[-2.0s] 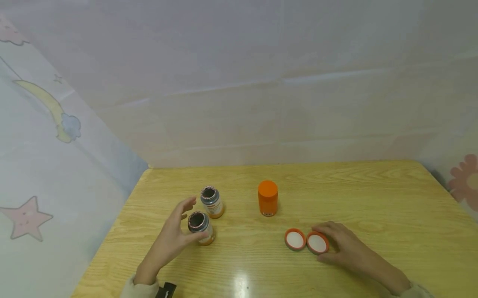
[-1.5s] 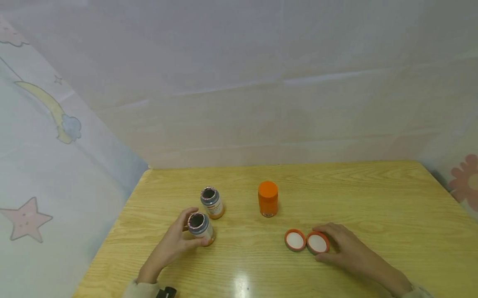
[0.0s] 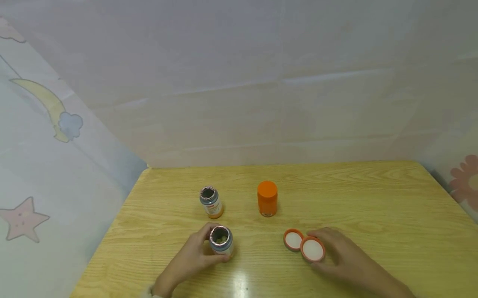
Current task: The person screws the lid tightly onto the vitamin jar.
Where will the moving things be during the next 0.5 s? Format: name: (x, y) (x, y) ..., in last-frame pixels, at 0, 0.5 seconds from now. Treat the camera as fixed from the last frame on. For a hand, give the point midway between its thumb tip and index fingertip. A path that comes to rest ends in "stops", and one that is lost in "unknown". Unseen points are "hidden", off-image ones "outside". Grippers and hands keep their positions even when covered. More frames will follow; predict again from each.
gray vitamin jar with white label: (222, 242) (235, 250)
left hand: (231, 245) (244, 255)

